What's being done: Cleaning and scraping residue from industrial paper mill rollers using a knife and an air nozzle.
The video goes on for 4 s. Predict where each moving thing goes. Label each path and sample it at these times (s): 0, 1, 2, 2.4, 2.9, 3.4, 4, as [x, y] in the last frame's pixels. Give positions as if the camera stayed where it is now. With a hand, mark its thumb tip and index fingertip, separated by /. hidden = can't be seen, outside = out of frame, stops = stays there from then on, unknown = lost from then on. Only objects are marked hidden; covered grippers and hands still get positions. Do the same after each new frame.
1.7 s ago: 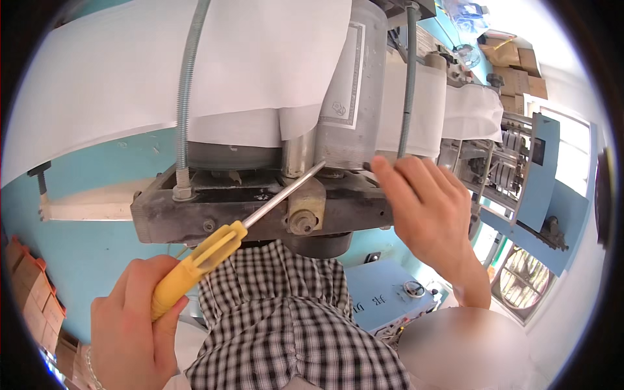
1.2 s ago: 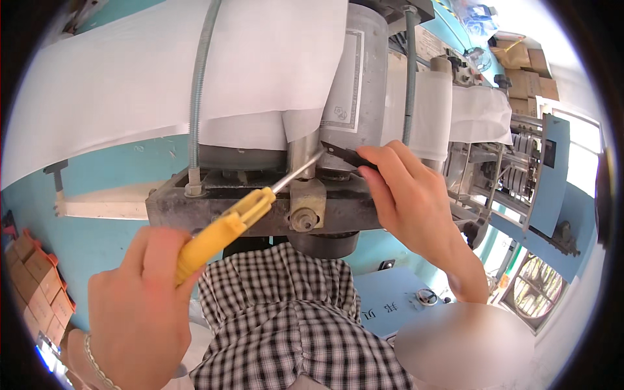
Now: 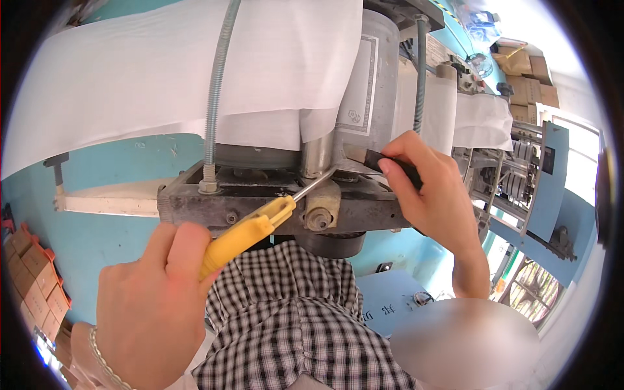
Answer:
yellow air blow gun with metal nozzle: [273, 214] [267, 212] [269, 200] [265, 215] [229, 217] [228, 212] [231, 211]
black-handled utility knife: [377, 161] [369, 160] [373, 155] [366, 154] [364, 155] [367, 158] [377, 162]
left hand: [200, 271]/[191, 248] [198, 271]/[189, 248] [199, 257]/[191, 235] [200, 277]/[192, 246] [183, 276]/[180, 230] [186, 270]/[181, 222] [184, 274]/[187, 211]

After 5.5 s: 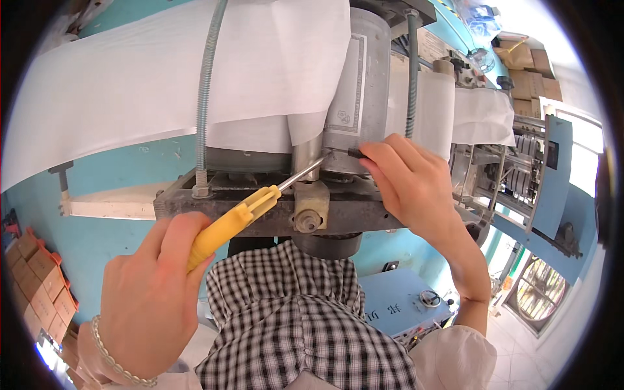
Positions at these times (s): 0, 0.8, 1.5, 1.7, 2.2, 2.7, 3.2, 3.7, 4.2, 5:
yellow air blow gun with metal nozzle: [258, 204] [255, 209] [259, 207] [257, 207] [255, 209] [260, 208] [254, 220] [221, 202] [230, 194] [231, 204]
black-handled utility knife: [359, 153] [358, 159] [362, 159] [362, 159] [365, 154] [364, 160] [361, 162] [361, 164] [373, 146] [363, 163]
left hand: [205, 261]/[199, 231] [202, 263]/[191, 243] [205, 262]/[195, 245] [205, 262]/[195, 244] [200, 264]/[193, 243] [208, 263]/[195, 244] [206, 275]/[199, 249] [182, 263]/[178, 233] [191, 254]/[189, 225] [190, 260]/[192, 214]
right hand: [372, 163]/[375, 156] [369, 168]/[374, 162] [369, 168]/[377, 162] [369, 168]/[375, 161] [372, 162]/[378, 157] [372, 169]/[379, 163] [371, 170]/[374, 162] [378, 171]/[378, 164] [375, 160]/[376, 150] [375, 173]/[382, 168]

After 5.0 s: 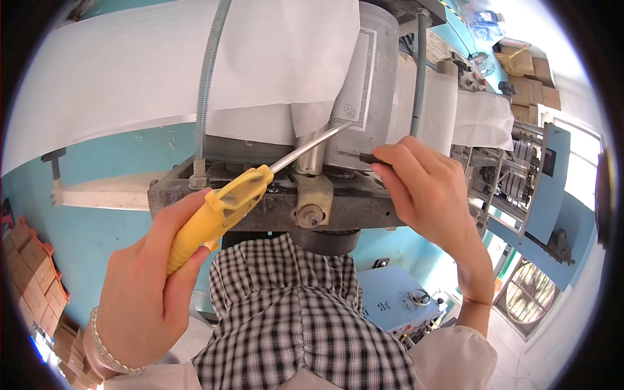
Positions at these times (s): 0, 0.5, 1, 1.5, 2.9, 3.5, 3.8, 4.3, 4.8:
yellow air blow gun with metal nozzle: [241, 193] [237, 186] [240, 143] [231, 134] [291, 91] [277, 48] [268, 49] [267, 51] [271, 53]
black-handled utility knife: [372, 159] [362, 160] [427, 105] [404, 95] [439, 51] [412, 44] [408, 55] [410, 41] [413, 40]
left hand: [196, 251]/[199, 202] [195, 250]/[192, 192] [199, 215]/[209, 163] [189, 201]/[204, 151] [288, 126]/[252, 122] [277, 83]/[248, 82] [269, 82]/[250, 82] [267, 82]/[248, 69] [271, 85]/[253, 80]
right hand: [383, 170]/[391, 165] [384, 177]/[387, 169] [432, 117]/[435, 108] [414, 103]/[415, 96] [440, 60]/[445, 51] [417, 55]/[423, 49] [416, 67]/[421, 62] [416, 61]/[421, 55] [417, 59]/[422, 53]

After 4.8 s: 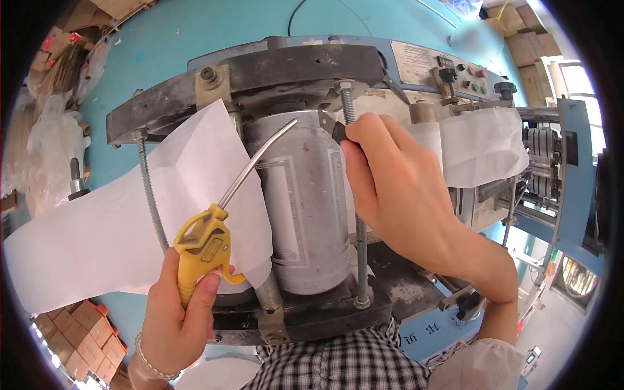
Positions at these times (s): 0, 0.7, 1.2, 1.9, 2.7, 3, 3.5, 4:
yellow air blow gun with metal nozzle: [207, 231] [208, 232] [208, 232] [206, 230] [208, 230] [219, 227] [230, 225] [230, 226]
left hand: [210, 274]/[204, 256] [212, 275]/[205, 262] [210, 273]/[204, 265] [204, 272]/[202, 240] [211, 272]/[205, 259] [216, 271]/[207, 261] [223, 267]/[210, 260] [222, 270]/[208, 264]

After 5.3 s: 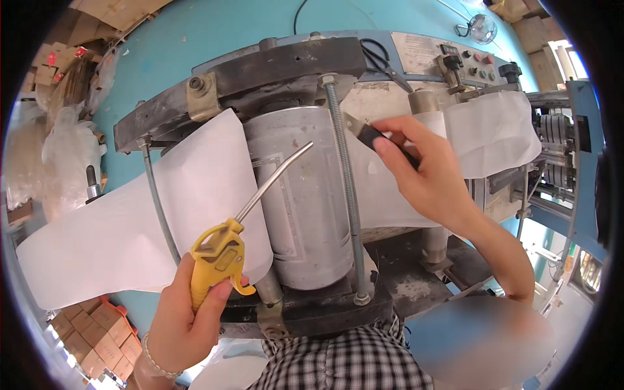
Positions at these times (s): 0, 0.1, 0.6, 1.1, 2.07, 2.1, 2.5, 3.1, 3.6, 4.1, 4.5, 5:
yellow air blow gun with metal nozzle: [220, 244] [218, 235] [213, 259] [217, 274] [227, 266] [227, 266] [231, 269] [234, 268] [229, 264] [231, 266] [233, 272] [232, 276]
black-handled utility knife: [376, 138] [359, 130] [401, 138] [333, 182] [333, 179] [332, 180] [335, 200] [336, 182] [334, 191] [331, 184] [349, 189] [375, 184]
left hand: [224, 282]/[223, 267] [224, 278]/[220, 264] [221, 294]/[213, 281] [222, 306]/[217, 292] [227, 302]/[217, 291] [227, 302]/[218, 291] [231, 305]/[223, 291] [233, 304]/[225, 290] [231, 299]/[222, 287] [231, 302]/[222, 291] [233, 308]/[222, 300] [235, 310]/[227, 300]
right hand: [381, 145]/[381, 130] [366, 137]/[366, 125] [401, 156]/[401, 138] [346, 191]/[336, 177] [343, 186]/[339, 172] [343, 186]/[339, 172] [344, 204]/[340, 191] [345, 189]/[343, 174] [347, 200]/[344, 188] [344, 193]/[341, 181] [363, 198]/[356, 183] [381, 195]/[378, 184]

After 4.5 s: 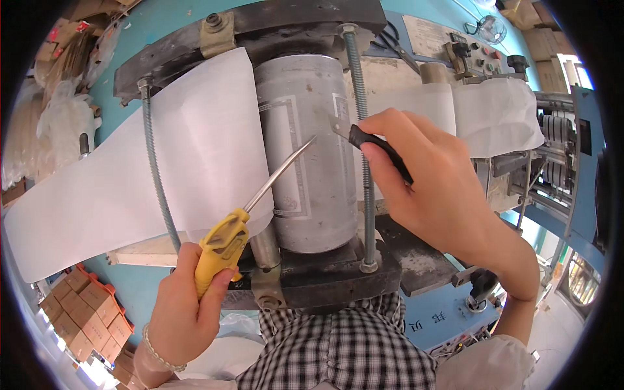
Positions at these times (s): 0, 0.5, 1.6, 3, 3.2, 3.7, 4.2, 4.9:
yellow air blow gun with metal nozzle: [226, 233] [225, 238] [222, 245] [210, 255] [204, 263] [196, 273] [199, 267] [196, 263]
black-handled utility knife: [365, 138] [386, 145] [378, 135] [347, 139] [343, 145] [344, 144] [346, 162] [314, 128]
left hand: [224, 275]/[212, 265] [226, 278]/[217, 266] [223, 278]/[220, 260] [215, 296]/[204, 276] [211, 300]/[202, 271] [204, 310]/[193, 278] [199, 300]/[197, 270] [194, 298]/[197, 273]
right hand: [379, 150]/[372, 132] [392, 156]/[389, 145] [375, 144]/[371, 130] [359, 154]/[354, 136] [355, 155]/[351, 137] [355, 157]/[352, 142] [361, 174]/[355, 158] [325, 141]/[331, 131]

